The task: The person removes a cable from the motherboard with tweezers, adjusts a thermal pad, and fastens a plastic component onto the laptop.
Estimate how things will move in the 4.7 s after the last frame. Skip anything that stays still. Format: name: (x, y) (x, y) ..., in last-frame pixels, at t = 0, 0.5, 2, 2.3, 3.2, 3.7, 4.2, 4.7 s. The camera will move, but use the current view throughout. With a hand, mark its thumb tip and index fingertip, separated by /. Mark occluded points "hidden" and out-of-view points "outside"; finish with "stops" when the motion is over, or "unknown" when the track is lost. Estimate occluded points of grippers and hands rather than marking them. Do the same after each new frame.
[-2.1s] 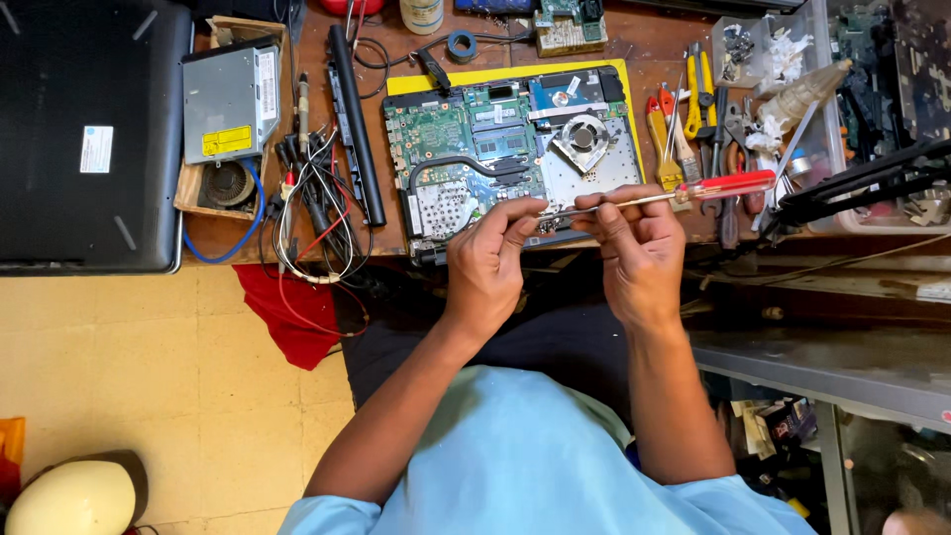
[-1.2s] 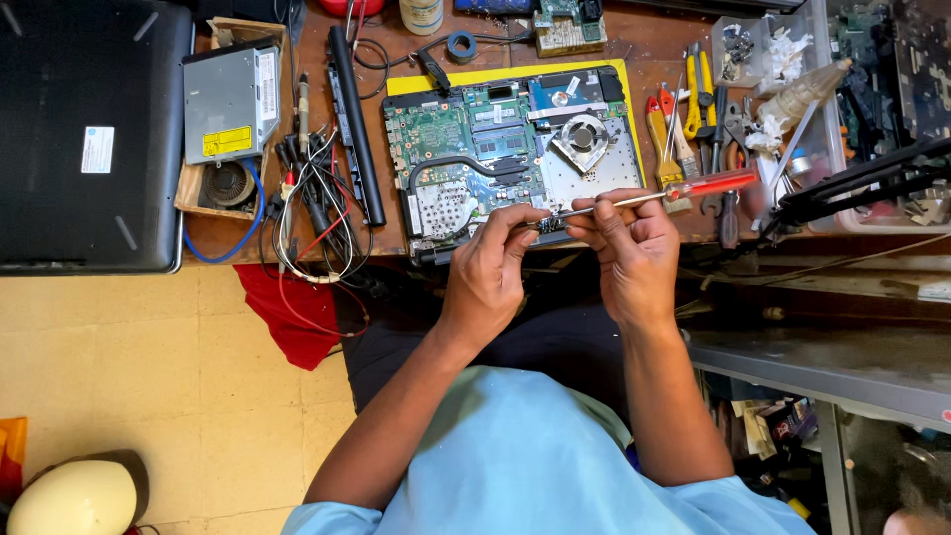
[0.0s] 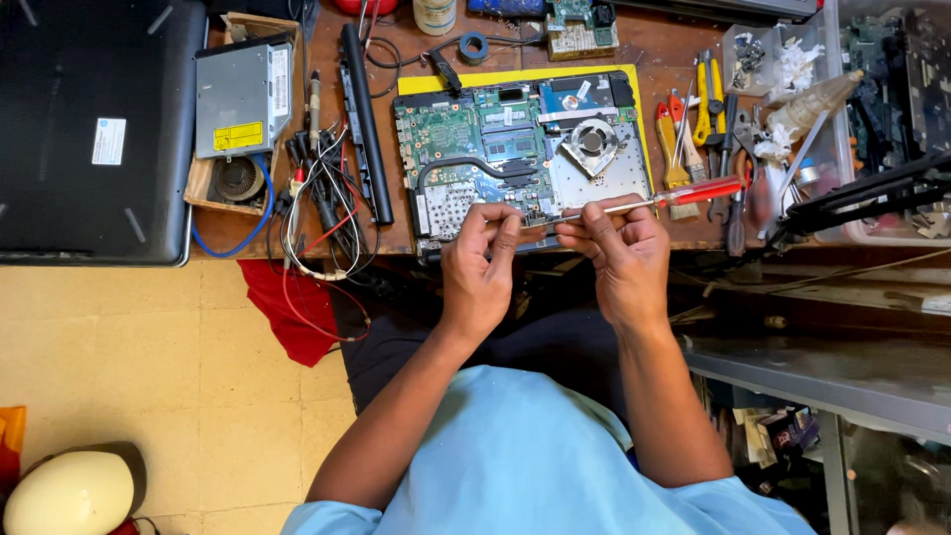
red-handled screwdriver: (654, 201) (651, 201) (656, 204) (657, 203) (598, 186) (639, 200) (691, 210) (676, 207)
left hand: (507, 218)/(519, 219) (503, 220)/(518, 217) (514, 223)/(523, 207) (517, 225)/(528, 203) (466, 224)/(473, 237) (490, 217)/(498, 229) (514, 222)/(537, 235) (504, 222)/(523, 237)
right hand: (591, 205)/(592, 211) (590, 205)/(590, 213) (591, 213)/(595, 207) (592, 213)/(596, 206) (538, 206)/(539, 202) (576, 210)/(577, 207) (622, 215)/(623, 214) (604, 215)/(606, 213)

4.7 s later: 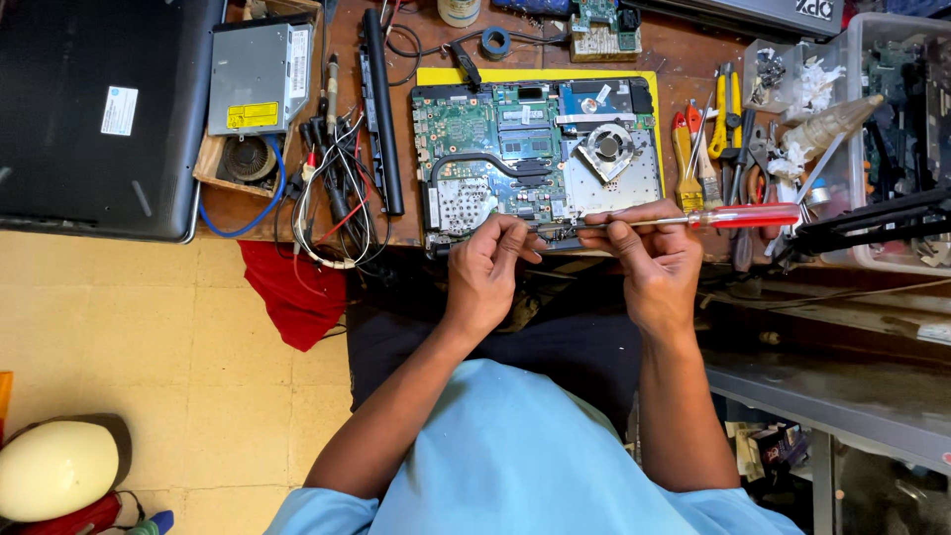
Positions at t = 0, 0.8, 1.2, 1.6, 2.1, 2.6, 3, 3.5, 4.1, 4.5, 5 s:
red-handled screwdriver: (689, 220) (696, 218) (674, 257) (685, 253) (684, 252) (669, 252) (700, 238) (736, 197) (714, 186) (713, 184) (587, 34)
left hand: (516, 223)/(534, 239) (567, 241)/(568, 200) (556, 226)/(561, 217) (544, 227)/(564, 207) (553, 235)/(580, 225) (541, 252)/(572, 241) (553, 240)/(561, 216) (519, 162)/(496, 121) (517, 166)/(491, 126) (505, 163)/(489, 146) (421, 114)/(418, 86)
right hand: (616, 223)/(618, 221) (624, 220)/(623, 221) (589, 236)/(597, 236) (597, 232)/(605, 233) (600, 235)/(605, 233) (595, 242)/(600, 241) (626, 232)/(626, 233) (698, 181)/(691, 184) (669, 180)/(665, 189) (672, 175)/(668, 185) (570, 72)/(548, 100)

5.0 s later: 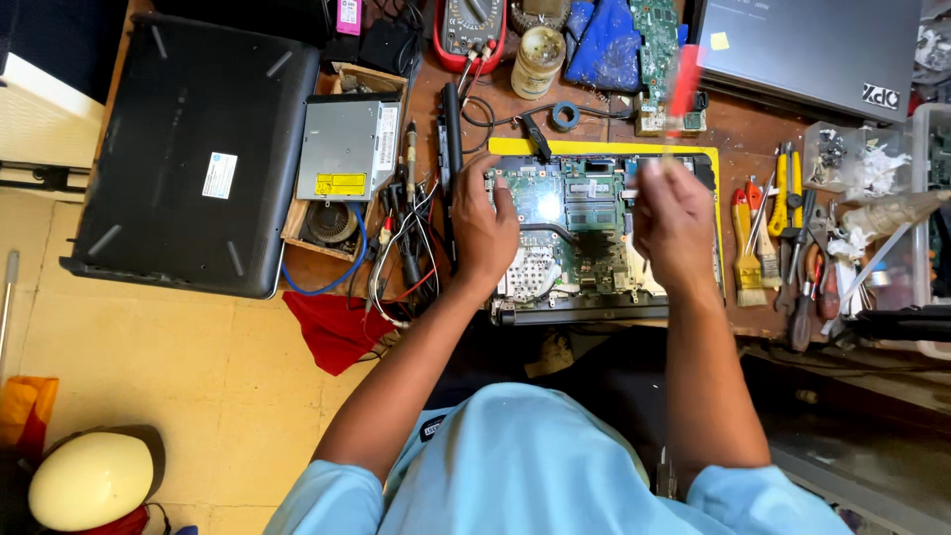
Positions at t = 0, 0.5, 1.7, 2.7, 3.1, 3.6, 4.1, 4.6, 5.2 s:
red-handled screwdriver: (672, 131) (547, 108) (542, 129) (531, 132) (554, 124) (637, 113) (618, 121) stops
black plastic laptop component: (535, 137) (532, 138) (526, 160) stops
left hand: (496, 184)/(496, 159) (493, 206)/(489, 161) (494, 193)/(490, 153) (496, 191)/(494, 155) (496, 187)/(494, 150) (502, 187)/(503, 145) (540, 197)/(550, 160) (535, 201)/(548, 163) (532, 197)/(545, 162)
right hand: (652, 164)/(626, 185) (539, 160)/(551, 143) (551, 167)/(546, 157) (546, 168)/(546, 160) (556, 156)/(554, 150) (631, 135)/(608, 146) (620, 140)/(596, 158) stops

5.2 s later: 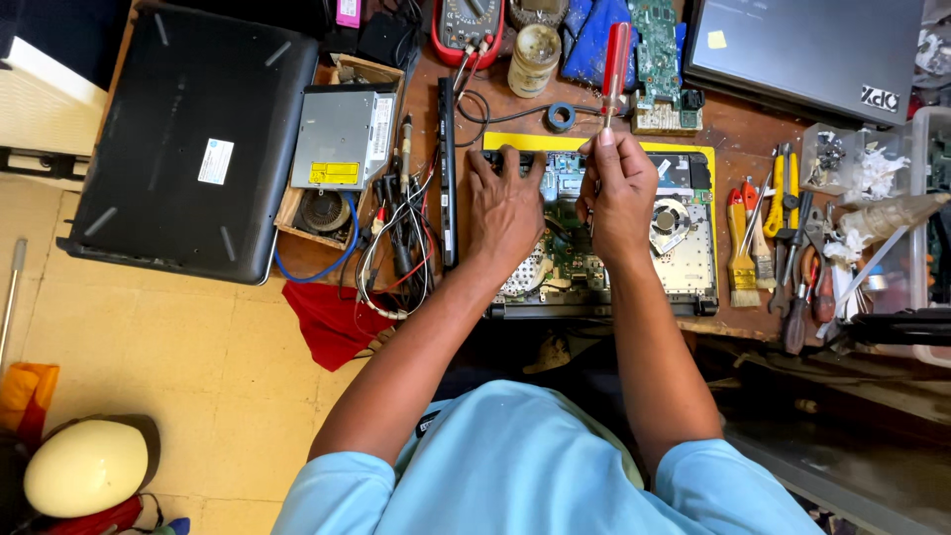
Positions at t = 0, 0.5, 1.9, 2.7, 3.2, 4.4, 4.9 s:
red-handled screwdriver: (608, 113) (620, 133) (653, 180) (649, 189) (648, 193) (641, 204) (649, 141)
left hand: (526, 192)/(539, 158) (536, 190)/(547, 158) (542, 198)/(535, 182) (515, 185)/(523, 196) (515, 181)/(521, 195) (517, 185)/(521, 187) (516, 184)/(521, 155)
right hand: (607, 133)/(583, 152) (618, 153)/(593, 171) (620, 181)/(620, 176) (617, 186)/(614, 184) (620, 187)/(617, 187) (607, 196)/(611, 199) (614, 151)/(606, 147)

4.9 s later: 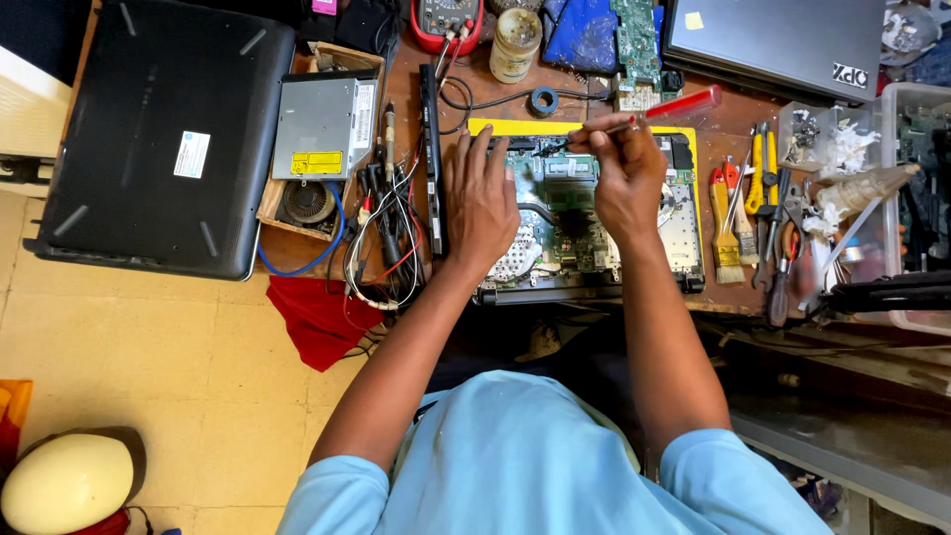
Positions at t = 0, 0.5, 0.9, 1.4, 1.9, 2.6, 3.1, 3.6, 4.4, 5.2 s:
red-handled screwdriver: (633, 122) (593, 103) (562, 95) (562, 85) (570, 91) (622, 153) (619, 156) (634, 153) (631, 146) (615, 134)
left hand: (502, 170)/(506, 141) (511, 177)/(515, 147) (516, 182)/(512, 141) (517, 185)/(511, 139) (513, 181)/(512, 144) (520, 177)/(519, 157) (504, 171)/(512, 174) (485, 169)/(495, 177) (480, 170)/(472, 150) (471, 158)/(478, 152)
right hand: (599, 133)/(590, 129) (565, 117)/(556, 119) (523, 111)/(549, 119) (523, 104)/(529, 101) (532, 115)/(553, 125) (578, 150)/(577, 147) (573, 157)/(571, 154) (584, 148)/(580, 147) (580, 140)/(577, 138) (564, 130)/(561, 127)

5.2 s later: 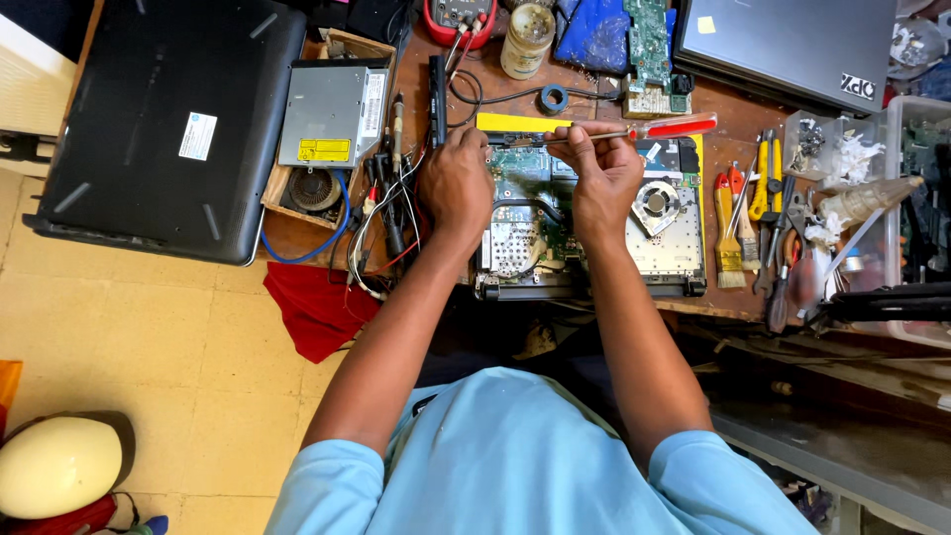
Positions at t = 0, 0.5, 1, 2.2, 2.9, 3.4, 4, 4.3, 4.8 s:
red-handled screwdriver: (626, 134) (602, 121) (527, 90) (517, 73) (517, 98) (500, 89) (521, 85) (513, 92) (512, 92)
left hand: (478, 153)/(486, 148) (485, 132)/(482, 142) (474, 136)/(480, 136) (471, 136)/(480, 133) (480, 128)/(480, 137) (470, 132)/(481, 138) (463, 135)/(477, 143) (474, 133)/(481, 139) (471, 138)/(479, 141)
right hand: (575, 127)/(572, 124) (549, 125)/(546, 124) (496, 114)/(508, 118) (490, 109)/(494, 114) (496, 115)/(485, 111) (486, 115)/(483, 118) (481, 110)/(506, 121) (490, 115)/(491, 119) (484, 115)/(491, 117)

